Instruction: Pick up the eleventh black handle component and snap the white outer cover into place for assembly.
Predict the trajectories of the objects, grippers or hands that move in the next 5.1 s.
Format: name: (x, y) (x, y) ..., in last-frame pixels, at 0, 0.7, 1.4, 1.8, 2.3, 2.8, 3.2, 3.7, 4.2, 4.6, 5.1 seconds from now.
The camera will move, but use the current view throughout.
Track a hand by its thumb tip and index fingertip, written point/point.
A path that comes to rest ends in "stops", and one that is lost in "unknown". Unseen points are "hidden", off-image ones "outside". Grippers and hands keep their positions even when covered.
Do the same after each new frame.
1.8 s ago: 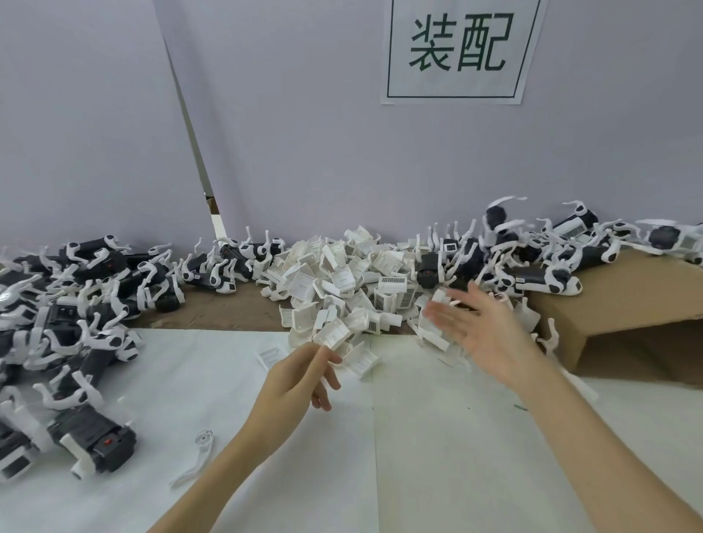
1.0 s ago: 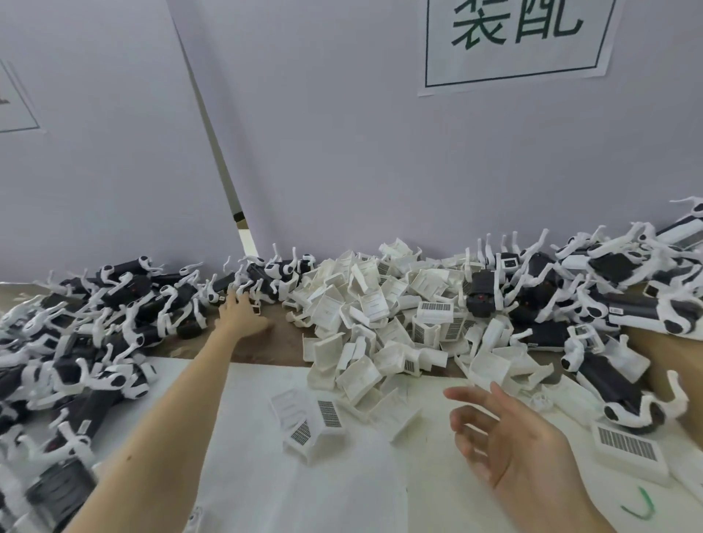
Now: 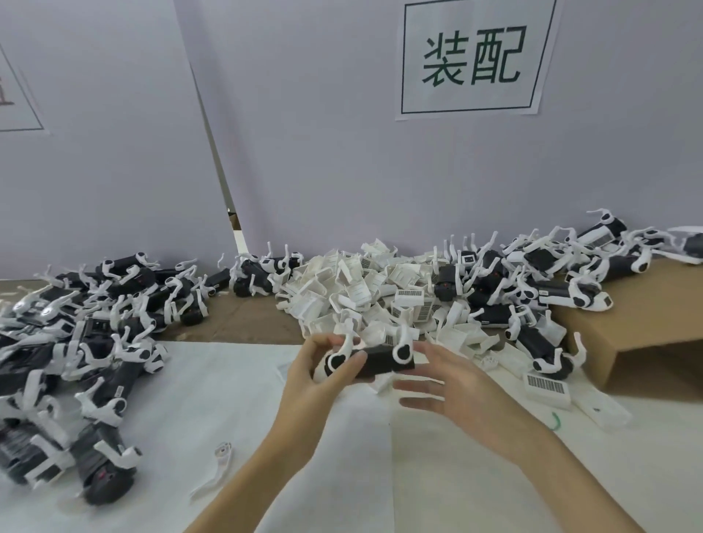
black handle component with white legs: (371, 358) (393, 379) (405, 374) (390, 374) (411, 400) (397, 383) (388, 388) (375, 379) (370, 367) (377, 373) (379, 380)
white vented outer cover: hidden hidden hidden hidden hidden hidden hidden hidden (453, 343) (438, 370) (441, 367)
left hand: (366, 358)/(346, 350) (372, 365)/(354, 348) (358, 347)/(387, 358) (371, 363)/(369, 348) (427, 414)/(422, 372) (392, 392)/(376, 345) (371, 401)/(378, 343) (356, 365)/(356, 350) (343, 355)/(353, 358) (349, 355)/(360, 363) (357, 360)/(360, 365)
right hand: (418, 346)/(400, 349) (426, 372)/(425, 350) (435, 371)/(424, 357) (411, 390)/(401, 367) (412, 420)/(389, 378) (398, 406)/(402, 360) (407, 414)/(417, 354) (405, 386)/(396, 380) (441, 374)/(440, 358) (442, 372)/(444, 356) (440, 381)/(437, 356)

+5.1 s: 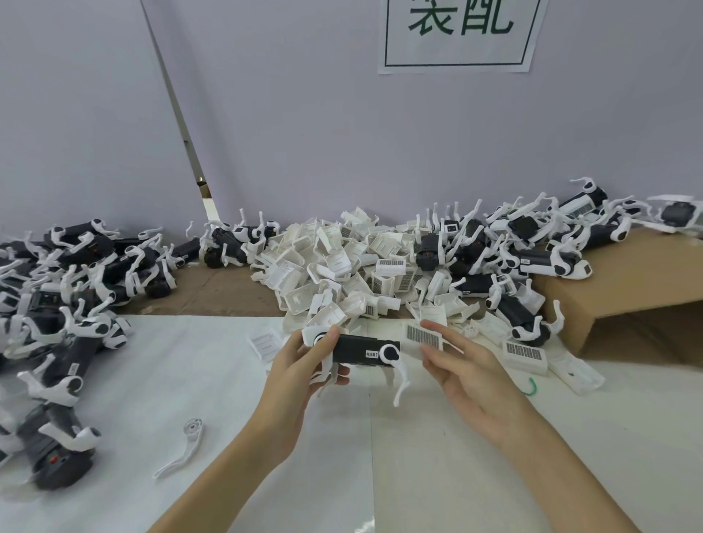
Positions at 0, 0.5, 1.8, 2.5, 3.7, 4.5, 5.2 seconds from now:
black handle component with white legs: (358, 351) (358, 352) (374, 371) (380, 378) (376, 361) (375, 366) (392, 381)
white vented outer cover: (423, 336) (437, 371) (431, 373) (398, 361) (382, 372) (381, 378) (395, 369)
left hand: (335, 330)/(339, 335) (340, 330)/(339, 334) (361, 347)/(357, 342) (373, 361)/(372, 342) (366, 363)/(362, 337) (366, 361)/(364, 340) (395, 404)/(383, 331)
right hand: (422, 350)/(418, 326) (439, 331)/(422, 371) (422, 360)/(418, 358) (400, 340)/(388, 344) (383, 362)/(381, 344) (380, 367)/(375, 352) (402, 341)/(384, 362)

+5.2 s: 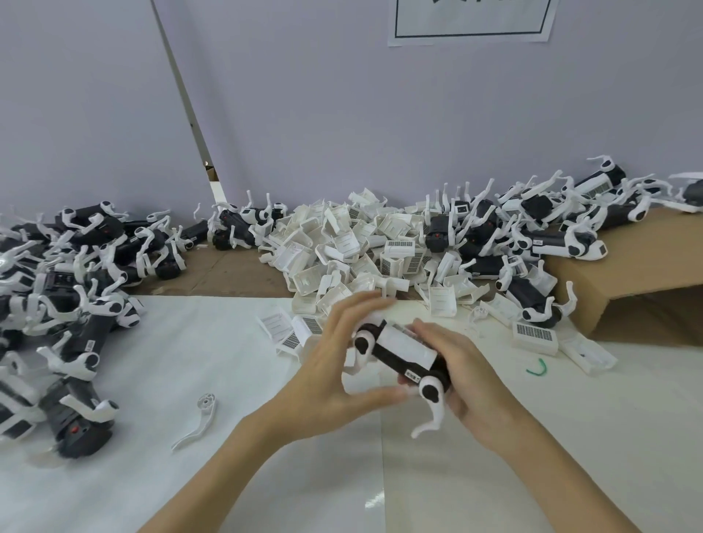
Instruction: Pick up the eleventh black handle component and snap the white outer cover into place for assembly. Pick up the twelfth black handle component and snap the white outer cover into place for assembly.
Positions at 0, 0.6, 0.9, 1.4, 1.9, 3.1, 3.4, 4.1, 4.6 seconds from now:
black handle component with white legs: (402, 358) (386, 348) (385, 349) (395, 334) (381, 338) (372, 338) (402, 277) (438, 244) (438, 244)
white vented outer cover: (405, 346) (387, 337) (389, 338) (402, 331) (387, 346) (384, 324) hidden hidden hidden
black handle component with white legs: hidden hidden hidden hidden hidden hidden hidden (82, 337) (233, 288)
left hand: (405, 380)/(393, 309) (378, 355)/(383, 328) (378, 355)/(382, 321) (397, 353)/(365, 286) (369, 343)/(375, 315) (331, 293)/(356, 321) (292, 292)/(322, 309) (140, 307)/(116, 270) (235, 299)/(264, 261)
right hand: (412, 319)/(393, 340) (388, 367)/(392, 332) (379, 363)/(384, 321) (403, 359)/(401, 311) (391, 347)/(391, 328) (384, 350)/(377, 313) (429, 258)/(402, 276) (396, 315)/(371, 331) (406, 310)/(383, 319)

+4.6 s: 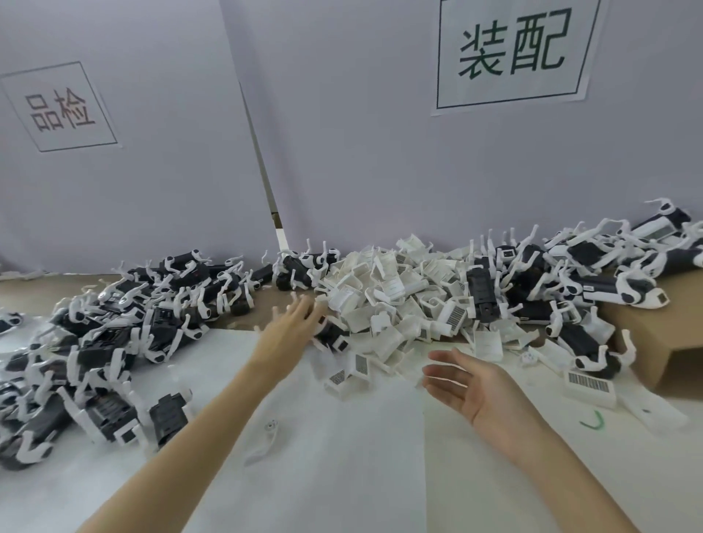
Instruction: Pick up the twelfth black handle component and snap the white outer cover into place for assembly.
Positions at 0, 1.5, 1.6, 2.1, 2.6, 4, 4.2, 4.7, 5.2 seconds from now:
black handle component with white legs: (294, 325) (414, 364) (415, 368) (422, 368) (408, 371) (418, 374) (414, 373) (420, 370) (435, 383)
left hand: (296, 335)/(321, 303) (388, 351)/(375, 357) (394, 353)/(383, 354) (380, 350)/(391, 332) (386, 349)/(380, 343) (413, 392)/(395, 345) (405, 401)/(393, 335) (413, 387)/(383, 333) (423, 412)/(420, 349)
right hand: (449, 352)/(426, 360) (443, 353)/(435, 365) (441, 356)/(437, 365) (456, 375)/(446, 349) (432, 365)/(427, 341) (418, 402)/(424, 349) (433, 406)/(437, 348) (438, 378)/(440, 334) (450, 399)/(442, 344)

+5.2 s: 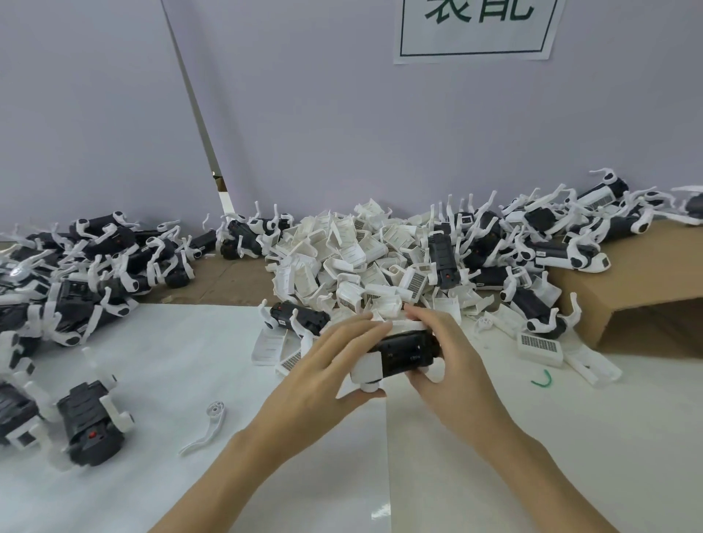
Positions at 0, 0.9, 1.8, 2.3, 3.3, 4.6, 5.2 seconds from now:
black handle component with white legs: (398, 353) (417, 339) (409, 363) (401, 365) (326, 309) (375, 365) (374, 351)
left hand: (386, 385)/(383, 318) (392, 380)/(367, 303) (398, 386)/(378, 308) (424, 404)/(383, 342) (277, 301)/(316, 310) (341, 332)/(359, 312) (365, 348)/(354, 309)
right hand: (412, 368)/(405, 312) (451, 324)/(425, 352) (425, 332)/(412, 368) (400, 338)/(365, 370) (395, 379)/(390, 354) (374, 375)/(378, 352) (361, 396)/(376, 331)

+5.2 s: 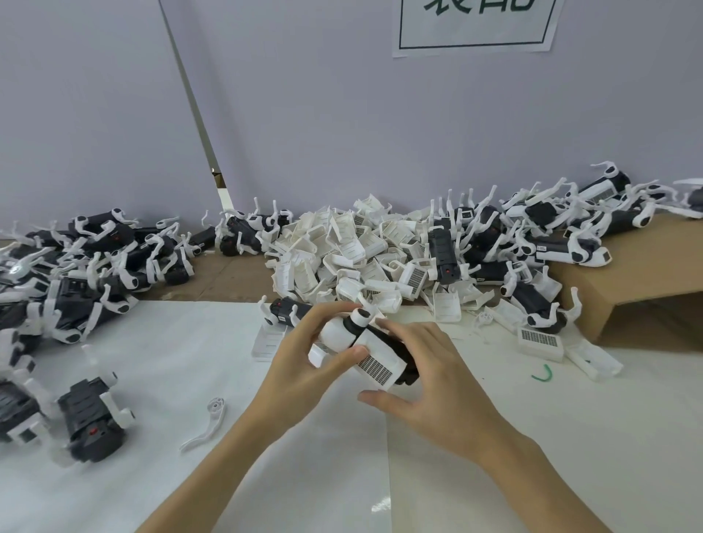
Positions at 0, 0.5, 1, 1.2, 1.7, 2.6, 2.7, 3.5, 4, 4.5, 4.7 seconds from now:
black handle component with white legs: (373, 346) (371, 350) (368, 348) (369, 350) (373, 354) (381, 359) (382, 358) (391, 359) (381, 345) (395, 301) (461, 181)
white vented outer cover: (377, 362) (370, 361) (373, 360) (375, 362) (375, 364) (380, 348) (382, 348) (382, 340) (386, 337) hidden hidden
left hand: (364, 343)/(354, 305) (358, 346)/(352, 312) (361, 357)/(354, 314) (360, 350)/(360, 310) (362, 346)/(361, 313) (372, 367)/(376, 336) (371, 365)/(377, 335) (377, 348)/(383, 324) (359, 324)/(356, 311) (307, 299)/(321, 290) (316, 329)/(303, 293)
right hand: (360, 392)/(376, 327) (371, 361)/(367, 341) (379, 361)/(369, 327) (383, 357)/(371, 330) (379, 358)/(368, 338) (373, 375)/(375, 341) (377, 372)/(378, 340) (379, 375)/(374, 340) (381, 365)/(380, 326) (422, 282)/(400, 307) (507, 202)/(462, 231)

